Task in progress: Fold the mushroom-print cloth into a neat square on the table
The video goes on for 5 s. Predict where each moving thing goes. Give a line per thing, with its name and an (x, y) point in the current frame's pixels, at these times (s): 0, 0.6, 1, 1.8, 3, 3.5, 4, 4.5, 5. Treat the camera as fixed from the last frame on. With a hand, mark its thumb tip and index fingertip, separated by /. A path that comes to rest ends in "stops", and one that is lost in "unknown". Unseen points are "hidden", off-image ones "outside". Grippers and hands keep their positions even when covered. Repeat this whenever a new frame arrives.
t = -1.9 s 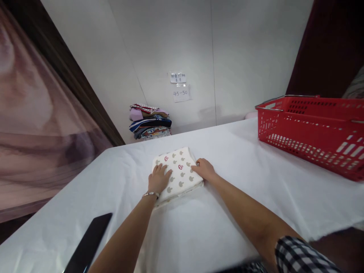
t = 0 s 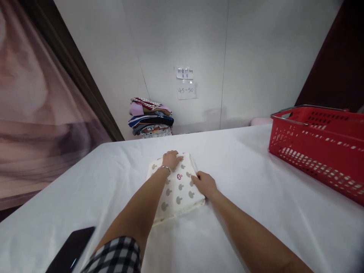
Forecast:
cream mushroom-print cloth: (175, 187) (175, 187) (174, 185) (168, 184) (158, 183) (157, 188) (158, 187) (156, 190) (159, 187)
left hand: (182, 157)/(178, 155) (189, 160)/(187, 153) (182, 162)/(179, 155) (155, 168)/(153, 162) (139, 219)/(151, 201) (185, 194)/(185, 183) (189, 203)/(190, 187) (189, 209)/(191, 192) (190, 209)/(190, 201)
right hand: (193, 176)/(196, 181) (194, 176)/(196, 181) (194, 177)/(197, 181) (176, 205)/(176, 189) (194, 179)/(194, 181) (191, 191)/(190, 189) (194, 180)/(192, 182) (184, 186)/(181, 182) (172, 177)/(172, 169)

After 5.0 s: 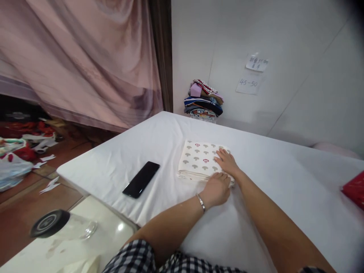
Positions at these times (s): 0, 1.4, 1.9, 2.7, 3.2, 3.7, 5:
left hand: (230, 190)/(231, 184) (202, 172)/(202, 172) (198, 170)/(204, 174) (203, 173)/(207, 175) (201, 175)/(203, 178) (201, 173)/(202, 176) (205, 173)/(205, 175)
right hand: (215, 158)/(215, 152) (217, 175)/(213, 175) (218, 173)/(213, 174) (218, 174)/(213, 171) (215, 178)/(210, 173) (217, 176)/(211, 169) (215, 175)/(210, 171)

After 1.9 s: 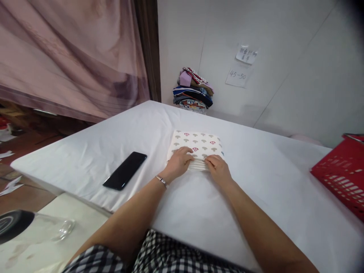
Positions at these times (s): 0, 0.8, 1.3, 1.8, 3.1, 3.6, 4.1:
left hand: (188, 158)/(194, 162) (193, 161)/(197, 163) (191, 163)/(193, 166) (191, 161)/(192, 164) (194, 161)/(195, 163) stops

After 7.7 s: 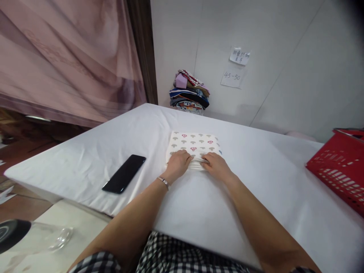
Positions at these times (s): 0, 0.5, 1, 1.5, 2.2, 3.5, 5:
left hand: (193, 157)/(190, 162) (194, 162)/(193, 160) (192, 164)/(193, 161) (192, 159)/(190, 162) (191, 159)/(191, 161) (194, 159)/(194, 163) (194, 162)/(194, 161)

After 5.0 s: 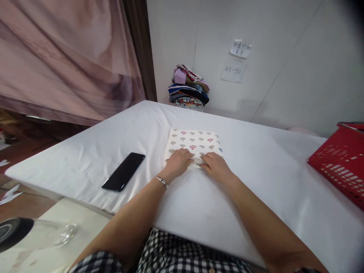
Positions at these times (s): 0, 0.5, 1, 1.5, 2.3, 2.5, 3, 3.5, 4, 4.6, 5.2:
left hand: (193, 159)/(193, 158) (194, 163)/(195, 154) (192, 163)/(194, 158) (195, 164)/(195, 157) (194, 161)/(193, 158) (194, 161)/(193, 158) (195, 160)/(194, 158) (196, 166)/(198, 165) (196, 162)/(195, 165) (191, 161)/(196, 152) (189, 160)/(195, 154)

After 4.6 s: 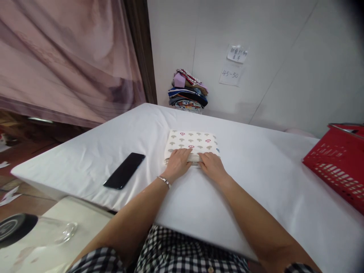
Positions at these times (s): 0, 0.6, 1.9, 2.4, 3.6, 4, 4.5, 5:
left hand: (190, 160)/(194, 152) (187, 160)/(193, 154) (185, 160)/(186, 154) (196, 169)/(198, 158) (199, 175)/(199, 159) stops
right hand: (200, 162)/(199, 155) (200, 163)/(198, 155) (210, 166)/(202, 163) (203, 160)/(198, 156) (181, 140)/(181, 133) unknown

